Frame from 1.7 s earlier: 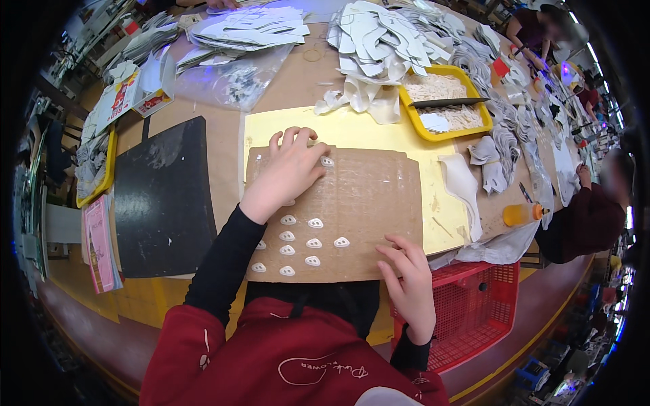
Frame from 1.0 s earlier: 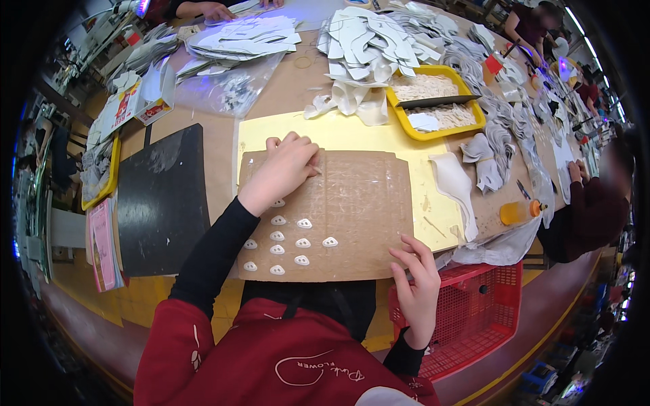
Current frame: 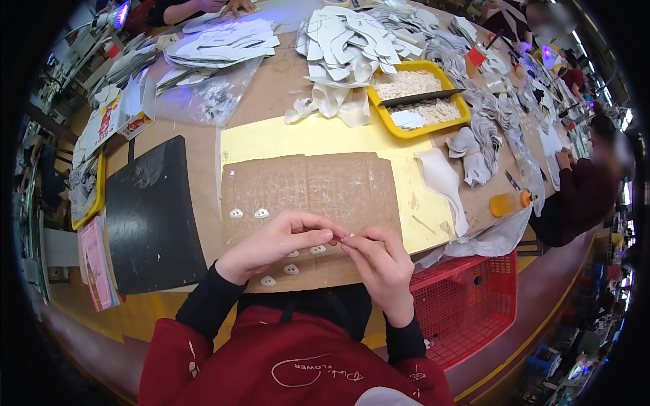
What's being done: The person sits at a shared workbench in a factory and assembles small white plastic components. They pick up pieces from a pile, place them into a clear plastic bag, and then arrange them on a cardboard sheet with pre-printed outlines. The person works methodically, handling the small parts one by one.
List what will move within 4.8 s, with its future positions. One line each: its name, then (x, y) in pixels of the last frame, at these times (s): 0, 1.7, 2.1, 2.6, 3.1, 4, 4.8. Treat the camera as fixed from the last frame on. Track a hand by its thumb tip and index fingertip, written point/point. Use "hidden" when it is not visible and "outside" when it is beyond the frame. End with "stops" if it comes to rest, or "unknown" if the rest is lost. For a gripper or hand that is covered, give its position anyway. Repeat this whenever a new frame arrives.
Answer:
small white plastic eyelet piece: (340, 240) (367, 227) (420, 128) hidden hidden hidden hidden
left hand: (330, 236)/(344, 233) (313, 241)/(321, 241) (264, 232)/(277, 228) (258, 229)/(270, 223) (294, 241)/(292, 227) (288, 233)/(288, 223) (288, 238)/(285, 226)
right hand: (350, 248)/(350, 236) (378, 229)/(370, 232) (420, 130)/(421, 130) (420, 134)/(419, 131) (323, 255)/(324, 242) (328, 245)/(326, 237) (330, 244)/(330, 238)

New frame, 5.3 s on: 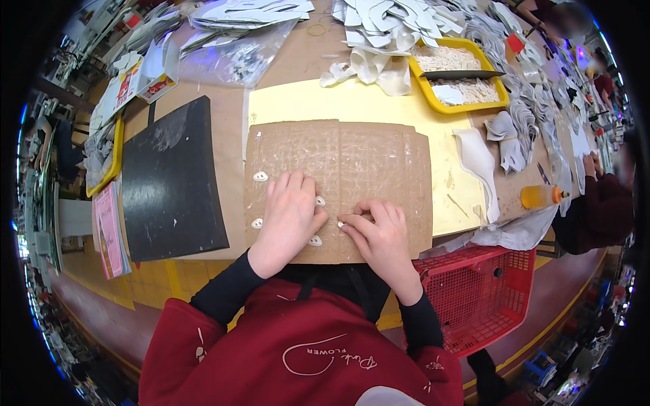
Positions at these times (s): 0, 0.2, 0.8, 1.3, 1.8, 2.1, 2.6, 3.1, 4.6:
small white plastic eyelet piece: (342, 223) (348, 214) (411, 194) (517, 227) (570, 221) (571, 205) (564, 193) hidden hidden
small white plastic eyelet piece: (319, 201) (317, 198) (310, 187) (281, 167) (296, 131) (343, 112) (390, 105) hidden (537, 259)
left hand: (315, 208)/(312, 194) (315, 209)/(313, 197) (309, 194)/(305, 190) (277, 170)/(277, 169) (287, 136)/(286, 137) (332, 113)/(331, 114) (371, 106)/(369, 109) (320, 106)/(320, 108) (460, 282)/(486, 245)
right hand: (346, 229)/(346, 214) (354, 217)/(352, 212) (414, 203)/(410, 189) (514, 233)/(510, 222) (565, 224)/(567, 220) (568, 205)/(571, 206) (563, 197)/(564, 199) (566, 197)/(566, 199) (533, 266)/(539, 259)

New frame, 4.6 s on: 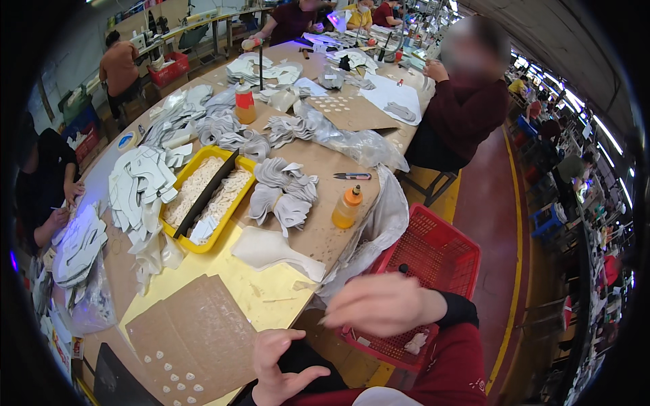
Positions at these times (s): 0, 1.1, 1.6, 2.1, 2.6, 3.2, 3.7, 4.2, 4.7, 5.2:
brown cardboard sheet with white pieces: (350, 112) (350, 112) (350, 112) (336, 103) (342, 106) stops
clear plastic bag: (361, 145) (361, 145) (361, 145) (361, 145) (348, 140) stops
left hand: (321, 356)/(291, 333) (300, 340)/(314, 322) (303, 341)/(315, 321) (299, 342)/(311, 321) (300, 342)/(312, 325) (318, 330)/(320, 306) (251, 364)/(240, 345) (188, 392)/(178, 384) (197, 391)/(187, 384) (196, 390)/(185, 382)
right hand: (347, 312)/(335, 312) (396, 140)/(397, 140) (398, 133)/(399, 133) (369, 115)/(372, 108) (351, 141)/(356, 134) (374, 146)/(371, 141) (341, 295)/(334, 282) (204, 376)/(197, 367) (209, 375)/(202, 370) (205, 377)/(195, 368)

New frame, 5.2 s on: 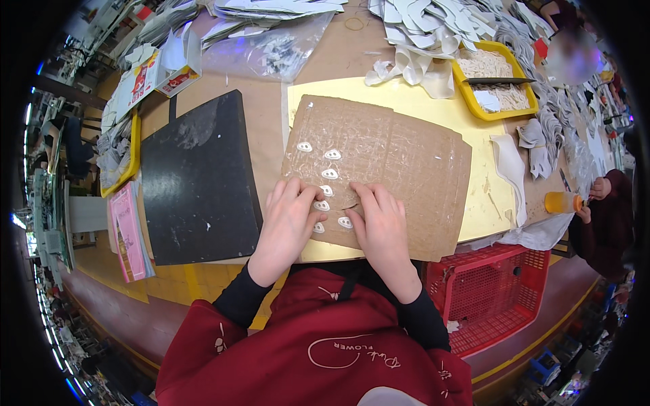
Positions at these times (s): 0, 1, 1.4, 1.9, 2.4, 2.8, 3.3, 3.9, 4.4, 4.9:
small white plastic eyelet piece: (351, 206) (404, 232) (455, 235) (572, 247) (577, 201) hidden hidden hidden hidden hidden
small white plastic eyelet piece: (322, 205) (325, 214) (317, 209) (292, 191) hidden hidden hidden hidden hidden (506, 239)
left hand: (321, 215)/(319, 199) (320, 215)/(318, 204) (303, 208)/(303, 203) (282, 193)/(281, 188) (269, 142)/(267, 132) (273, 129)/(278, 133) (286, 163)/(285, 136) (309, 139)/(306, 126) (300, 135)/(292, 116) (485, 241)/(487, 233)
right hand: (351, 211)/(354, 195) (403, 235)/(405, 224) (447, 239)/(454, 232) (569, 253)/(571, 247) (577, 201)/(578, 201) (574, 198)/(575, 198) (576, 198)/(575, 198) (574, 200)/(573, 199) (584, 198)/(586, 200) (545, 247)/(553, 240)

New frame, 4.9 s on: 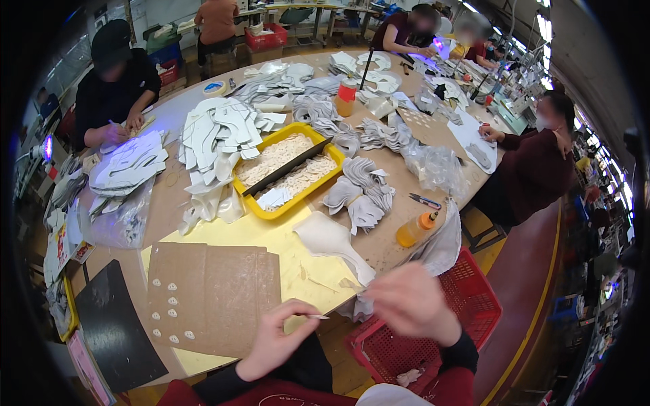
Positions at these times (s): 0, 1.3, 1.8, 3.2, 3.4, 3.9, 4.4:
small white plastic eyelet piece: (318, 317) (313, 317) (489, 198) (471, 190) hidden hidden hidden
left hand: (311, 322)/(312, 315) (315, 331)/(306, 306) (339, 343)/(344, 326) (325, 343)/(328, 333) (328, 341)/(331, 330) (346, 348)/(354, 334) (221, 352)/(217, 339)
right hand: (384, 297)/(379, 290) (336, 333)/(321, 319) (487, 202)/(496, 193) (472, 189)/(478, 185) (481, 182)/(491, 179) (608, 244)/(588, 180) unknown

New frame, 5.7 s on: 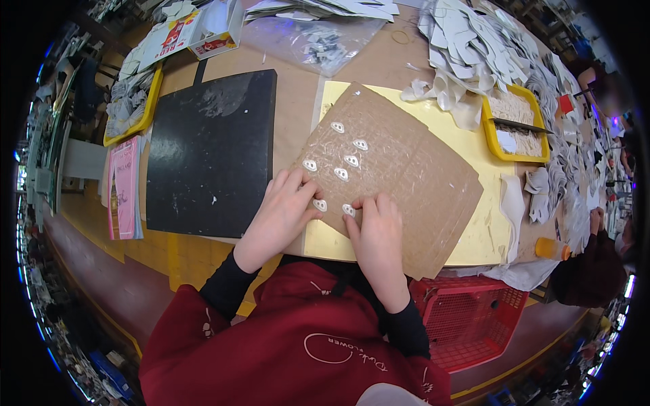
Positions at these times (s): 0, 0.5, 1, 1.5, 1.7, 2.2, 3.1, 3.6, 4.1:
brown cardboard sheet: (386, 180) (386, 183) (392, 187) stops
small white plastic eyelet piece: (348, 210) (347, 214) (388, 237) (457, 250) (417, 258) (370, 251) (343, 228) (491, 265) (568, 267)
left hand: (318, 213)/(317, 196) (316, 216)/(317, 199) (319, 216)/(323, 199) (320, 215)/(329, 200) (320, 213)/(330, 200) (317, 212)/(320, 205) (300, 175)/(299, 139) (396, 271)/(408, 250) (395, 259)/(406, 255)
right hand: (348, 217)/(357, 207) (346, 220)/(352, 212) (383, 235)/(390, 227) (449, 253)/(466, 244) (411, 263)/(428, 243) (371, 258)/(391, 230) (364, 247)/(380, 221) (501, 275)/(507, 281) (565, 269)/(568, 269)

